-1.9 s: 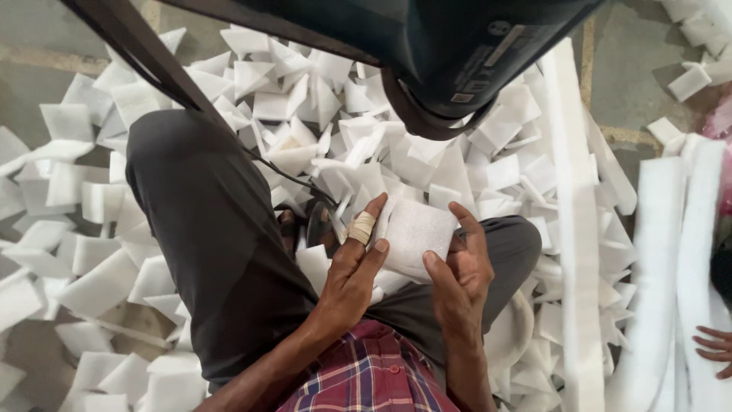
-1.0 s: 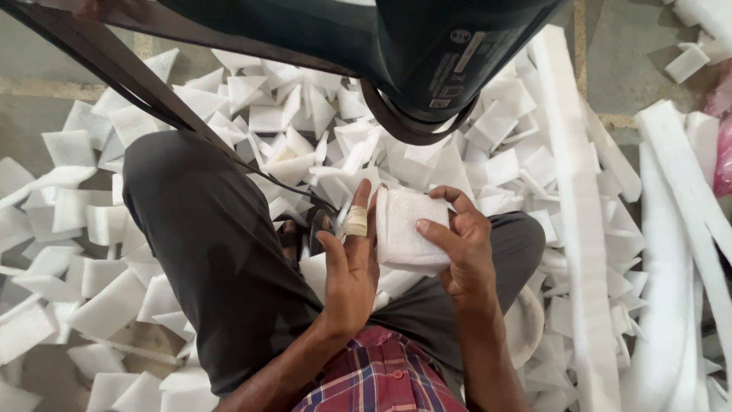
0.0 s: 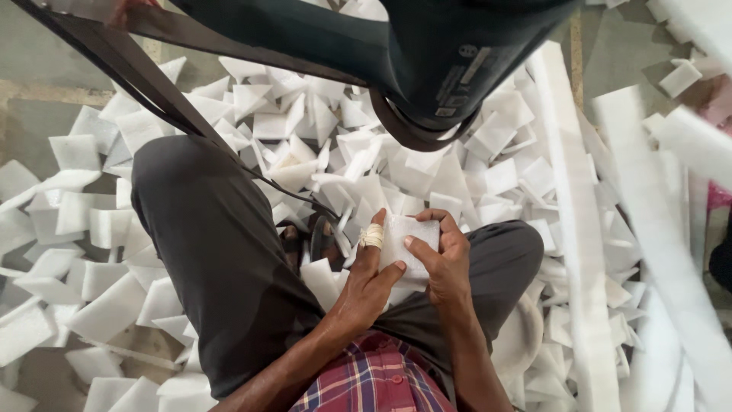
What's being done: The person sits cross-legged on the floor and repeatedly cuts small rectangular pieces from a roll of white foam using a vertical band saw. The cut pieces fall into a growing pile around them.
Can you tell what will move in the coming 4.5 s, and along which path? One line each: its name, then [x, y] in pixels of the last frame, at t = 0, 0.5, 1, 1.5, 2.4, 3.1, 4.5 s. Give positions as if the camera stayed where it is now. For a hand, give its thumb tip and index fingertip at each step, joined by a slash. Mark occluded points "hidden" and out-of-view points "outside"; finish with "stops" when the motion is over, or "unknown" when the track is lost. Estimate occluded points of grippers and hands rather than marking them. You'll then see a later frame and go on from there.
white foam corner piece: [409, 245] [410, 252] [410, 247] [410, 236] [434, 221] [443, 259] [424, 264]
left hand: [398, 264]/[381, 212] [386, 286]/[383, 212] [391, 274]/[382, 219] [388, 264]/[378, 220] [412, 244]/[414, 202] [418, 265]/[416, 233] [391, 235]/[392, 221]
right hand: [408, 239]/[418, 217] [426, 235]/[421, 222] [455, 236]/[441, 207] [413, 266]/[434, 227] [436, 244]/[450, 219] [449, 271]/[499, 231] [438, 240]/[439, 223]

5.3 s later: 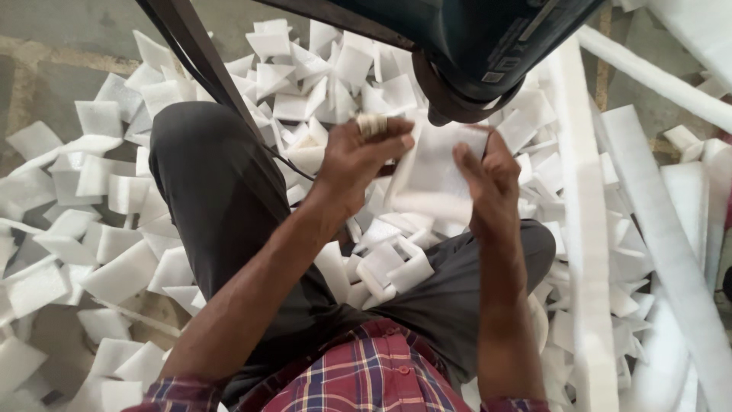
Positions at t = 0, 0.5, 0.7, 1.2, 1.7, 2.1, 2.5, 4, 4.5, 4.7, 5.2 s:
white foam corner piece: [437, 172] [419, 257] [424, 263] [440, 162] [441, 180] [431, 228] [478, 178] hidden hidden hidden hidden
white angled foam piece: hidden hidden hidden hidden hidden hidden hidden [473, 200] [488, 226] [469, 225] [444, 219]
flat white foam square: hidden hidden hidden hidden hidden hidden hidden [379, 206] [405, 206] [401, 207] [417, 202]
left hand: [408, 141]/[410, 129] [400, 224]/[402, 207] [400, 232]/[412, 219] [389, 184]/[388, 164] [398, 204]/[393, 176] [399, 252]/[395, 228] [362, 226]/[370, 228] [379, 199]/[380, 191] [399, 207]/[412, 186] [396, 201]/[395, 163] [418, 216]/[422, 168]
right hand: [454, 139]/[452, 127] [441, 232]/[449, 217] [449, 243]/[458, 228] [468, 157]/[486, 144] [470, 179]/[480, 163] [447, 232]/[450, 215] [489, 183]/[484, 171] [470, 203]/[495, 183] [485, 233]/[517, 206] [468, 231]/[500, 197] [444, 226]/[477, 201]

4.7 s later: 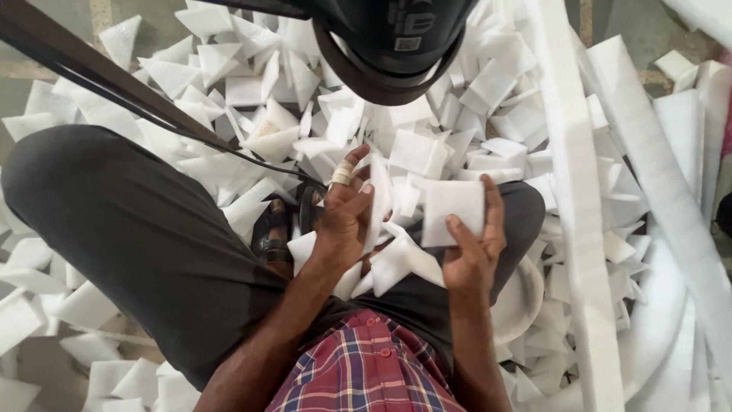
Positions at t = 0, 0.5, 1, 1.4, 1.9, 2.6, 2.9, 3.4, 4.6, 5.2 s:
white angled foam piece: [452, 213] [422, 210] [433, 213] [437, 219] [437, 216] [409, 204] [406, 190] [382, 116] [424, 204] [432, 205]
flat white foam square: [377, 200] [390, 196] [401, 190] [401, 199] [401, 204] [372, 205] [365, 192] [355, 118] [396, 198] [393, 197]
left hand: [372, 195]/[366, 153] [392, 211]/[392, 158] [395, 209]/[400, 162] [399, 218]/[407, 172] [404, 231]/[398, 169] [325, 196]/[367, 164] [293, 191]/[358, 144] [278, 86]/[368, 61] [370, 206]/[384, 157] [339, 213]/[381, 148]
right hand: [450, 220]/[483, 178] [423, 218]/[457, 187] [435, 213]/[469, 185] [440, 216]/[471, 187] [440, 215]/[470, 186] [405, 200]/[433, 166] [401, 186]/[428, 148] [390, 78]/[418, 43] [416, 202]/[439, 174] [445, 208]/[460, 168]

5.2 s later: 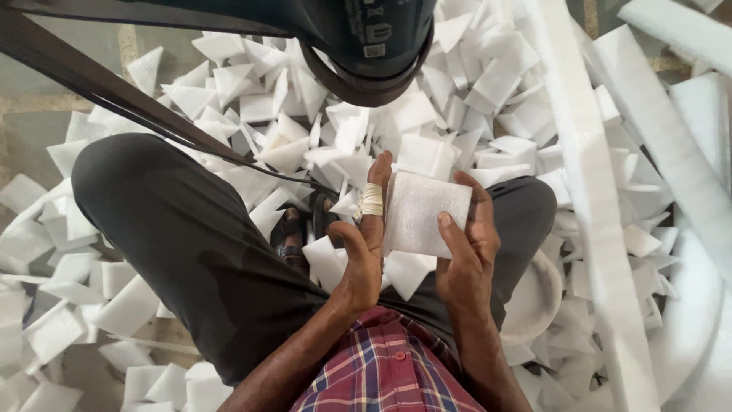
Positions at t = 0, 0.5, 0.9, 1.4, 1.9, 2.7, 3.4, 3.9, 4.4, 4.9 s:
white angled foam piece: [429, 215] [415, 204] [416, 215] [411, 214] [416, 190] [399, 212] [384, 199] [378, 138] [367, 175] [379, 212]
flat white foam square: [390, 211] [372, 186] [378, 197] [377, 201] [382, 191] [372, 212] [357, 204] [351, 143] [336, 179] [347, 226]
left hand: [334, 231]/[375, 164] [370, 213]/[366, 166] [375, 219]/[372, 174] [374, 224]/[371, 175] [327, 208]/[356, 163] [395, 233]/[361, 182] [382, 222]/[350, 178] [368, 162]/[349, 135] [341, 226]/[328, 202] [342, 227]/[346, 213]
right hand: [443, 218]/[456, 176] [412, 250]/[421, 222] [418, 223]/[445, 167] [415, 211]/[425, 182] [420, 182]/[425, 152] [396, 199]/[398, 179] [390, 200]/[395, 179] [389, 157]/[386, 155] [381, 223]/[385, 223] [387, 240]/[396, 209]

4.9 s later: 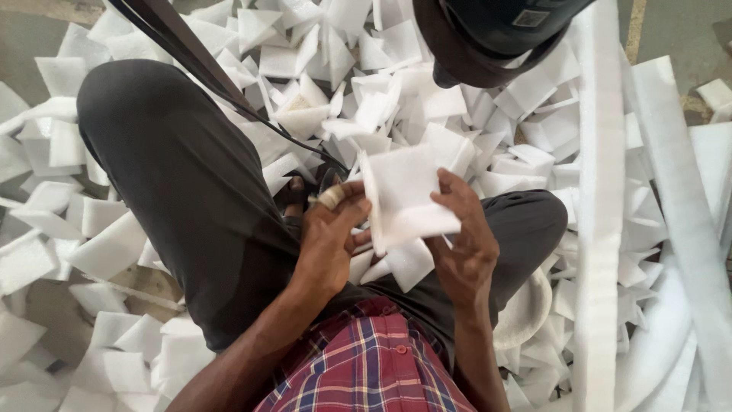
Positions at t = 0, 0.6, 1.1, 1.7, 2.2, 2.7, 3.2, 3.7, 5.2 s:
white angled foam piece: [409, 195] [430, 147] [412, 210] [589, 29] hidden hidden hidden hidden hidden
flat white foam square: [373, 201] [391, 145] [383, 201] hidden hidden hidden hidden hidden hidden
white folded foam piece: hidden hidden hidden hidden hidden [416, 251] [427, 215] [431, 208] [454, 175]
left hand: [368, 202]/[370, 188] [385, 150]/[387, 144] [376, 194]/[382, 192] [379, 189]/[377, 191] [383, 200]/[378, 196] [412, 247]/[389, 213] [408, 222]/[409, 195] [384, 203]/[390, 188] [368, 169]/[358, 137]
right hand: [412, 224]/[432, 196] [429, 189]/[450, 162] [435, 206]/[439, 176] [548, 49]/[585, 9] [399, 119]/[384, 94] [435, 245]/[423, 220] [446, 216]/[464, 187] [450, 214]/[460, 194] [453, 197]/[470, 186]

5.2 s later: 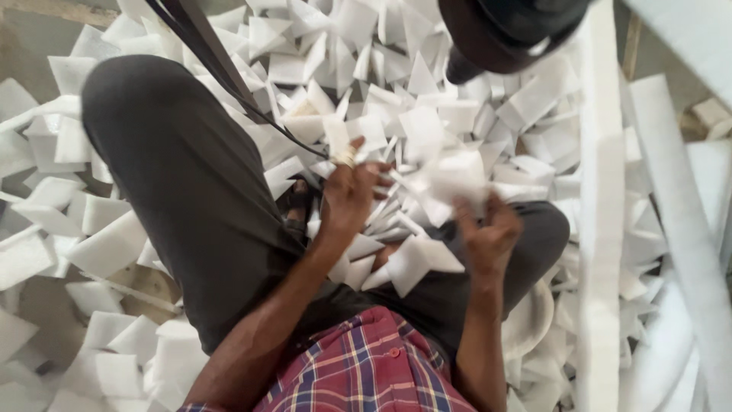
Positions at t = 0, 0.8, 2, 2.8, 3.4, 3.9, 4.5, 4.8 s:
white folded foam piece: [457, 180] [473, 185] [447, 199] [453, 198] [451, 200] [430, 212] [428, 223] [439, 215]
left hand: [374, 171]/[365, 140] [376, 187]/[380, 190] [424, 200]/[421, 193] [433, 196]/[435, 168] [422, 199]/[430, 168] [409, 212]/[418, 168] [409, 220]/[414, 176] [405, 231]/[405, 187]
right hand: [457, 202]/[474, 191] [492, 193]/[501, 184] [447, 205]/[462, 176] [454, 204]/[480, 178] [443, 209]/[483, 181] [431, 220]/[456, 190] [439, 230]/[459, 198] [445, 225]/[472, 192]

